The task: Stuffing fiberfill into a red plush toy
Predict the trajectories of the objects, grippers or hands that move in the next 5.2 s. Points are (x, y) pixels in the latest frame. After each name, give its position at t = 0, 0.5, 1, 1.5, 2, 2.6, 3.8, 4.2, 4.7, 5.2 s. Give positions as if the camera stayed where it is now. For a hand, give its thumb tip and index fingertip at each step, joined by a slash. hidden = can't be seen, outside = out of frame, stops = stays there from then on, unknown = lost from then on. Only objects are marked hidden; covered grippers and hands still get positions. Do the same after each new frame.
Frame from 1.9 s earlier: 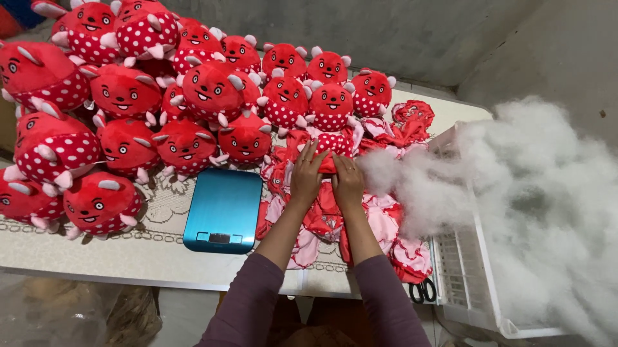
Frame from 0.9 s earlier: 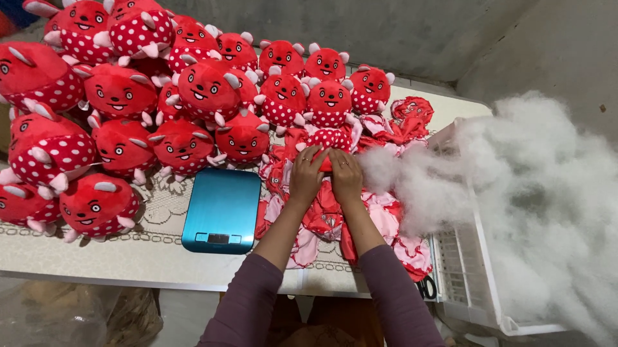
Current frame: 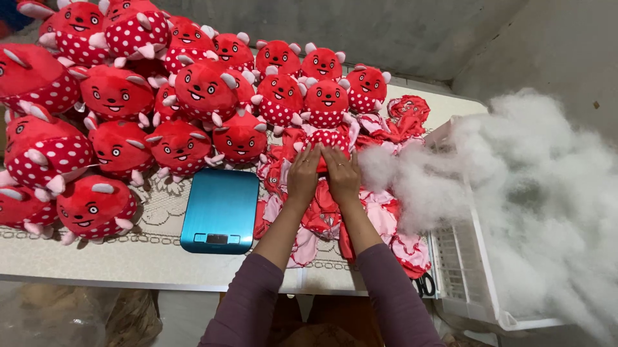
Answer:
small white fiberfill tuft: hidden hidden (357, 161) (368, 167) (342, 154) (335, 155) hidden hidden hidden hidden
left hand: (314, 163)/(320, 148) (321, 166)/(323, 149) (346, 156)/(351, 135) (362, 164)/(363, 160) (347, 154)/(334, 143) (330, 167)/(328, 146) (321, 158)/(321, 141) (321, 159)/(321, 141) (325, 165)/(327, 147) (314, 165)/(323, 143)
right hand: (333, 158)/(322, 145) (331, 163)/(326, 149) (361, 173)/(369, 144) (373, 158)/(373, 156) (363, 173)/(372, 148) (338, 154)/(337, 148) (328, 145)/(324, 136) (327, 161)/(324, 155) (331, 141)/(329, 138) (329, 146)/(326, 134)

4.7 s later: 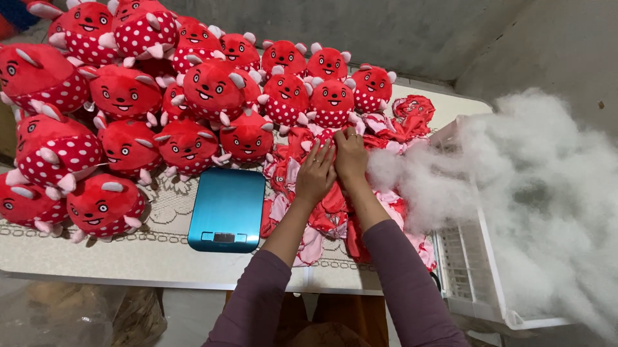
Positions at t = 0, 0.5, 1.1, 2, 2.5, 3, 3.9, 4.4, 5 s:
left hand: (332, 164)/(334, 146) (321, 164)/(330, 142) (329, 168)/(331, 157) (326, 164)/(326, 157) (326, 169)/(327, 143) (328, 168)/(325, 150) (328, 165)/(327, 145) (329, 168)/(329, 154) (323, 166)/(333, 146)
right hand: (338, 140)/(337, 138) (336, 145)/(333, 134) (341, 152)/(328, 127) (330, 149)/(329, 130) (332, 159)/(329, 124) (338, 154)/(327, 128) (333, 163)/(325, 129) (333, 160)/(327, 133) (343, 157)/(338, 132)

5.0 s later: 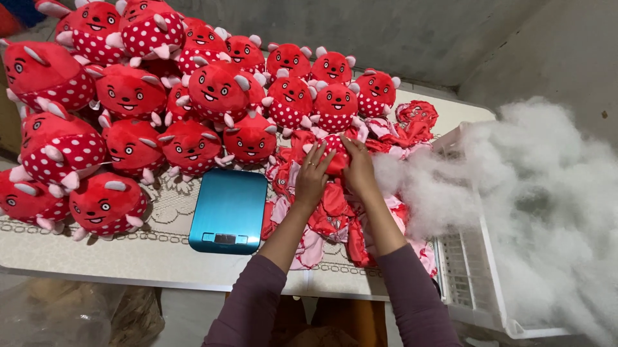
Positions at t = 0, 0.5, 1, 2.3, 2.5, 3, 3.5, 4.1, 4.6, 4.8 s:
left hand: (325, 170)/(335, 150) (328, 168)/(335, 148) (325, 169)/(337, 158) (319, 166)/(329, 141) (323, 161)/(327, 144) (321, 165)/(327, 146) (322, 160)/(319, 140) (321, 172)/(331, 151) (320, 167)/(326, 143) (311, 162)/(316, 152)
right hand: (344, 162)/(340, 136) (337, 150)/(337, 128) (347, 157)/(337, 139) (337, 156)/(338, 138) (339, 142)/(338, 145) (331, 149)/(330, 136) (326, 152)/(324, 136) (336, 143)/(332, 135) (331, 168)/(330, 137) (330, 166)/(325, 142)

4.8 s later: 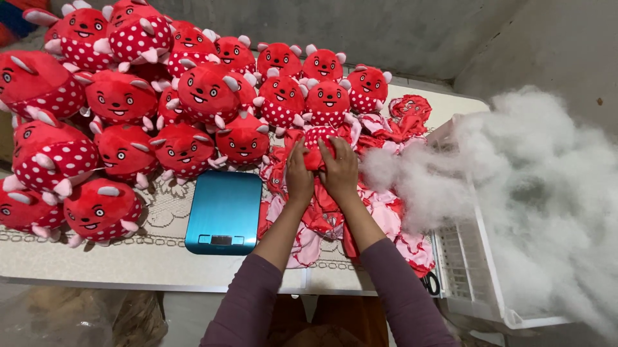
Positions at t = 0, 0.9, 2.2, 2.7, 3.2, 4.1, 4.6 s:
left hand: (305, 160)/(309, 150) (332, 169)/(327, 161) (322, 163)/(322, 152) (310, 163)/(316, 150) (316, 170)/(319, 150) (330, 151)/(335, 127) (363, 166)/(370, 151)
right hand: (323, 164)/(318, 139) (329, 154)/(325, 152) (329, 159)/(324, 144) (323, 159)/(324, 147) (328, 162)/(323, 148) (361, 161)/(377, 131) (374, 164)/(372, 156)

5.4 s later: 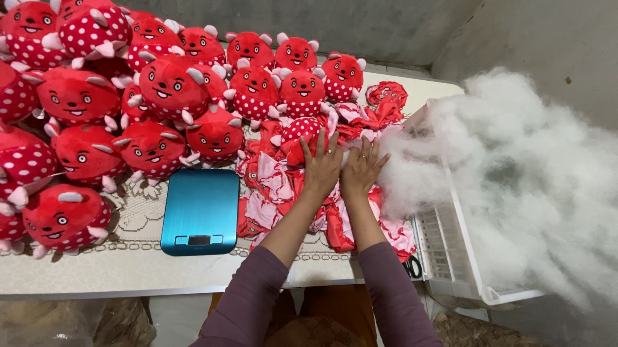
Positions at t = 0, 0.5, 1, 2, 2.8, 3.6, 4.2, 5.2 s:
small white fiberfill tuft: (344, 157) (332, 150) (319, 149) (310, 148) hidden hidden hidden hidden
left hand: (341, 152)/(338, 151) (330, 143)/(325, 142) (316, 155)/(314, 137) (303, 150)/(299, 129) (294, 149)/(292, 128) (294, 159)/(291, 127) (300, 158)/(304, 139) (297, 161)/(301, 138)
right hand: (352, 149)/(354, 151) (353, 153)/(355, 144) (319, 145)/(317, 135) (306, 153)/(308, 147) (302, 154)/(301, 149) (304, 136)/(299, 119) (311, 143)/(295, 123) (304, 136)/(297, 117)

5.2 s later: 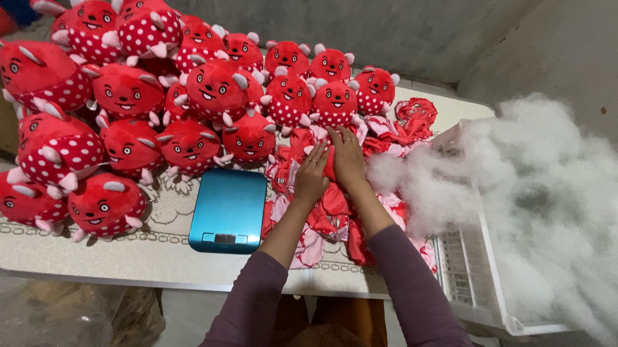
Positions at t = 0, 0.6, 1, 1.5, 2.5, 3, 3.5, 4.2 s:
left hand: (324, 171)/(331, 148) (327, 167)/(330, 145) (329, 168)/(327, 157) (322, 170)/(326, 157) (327, 172)/(328, 165) (324, 168)/(327, 163) (319, 168)/(323, 167) (318, 169)/(326, 161)
right hand: (333, 147)/(328, 128) (335, 176)/(335, 144) (340, 164)/(333, 157) stops

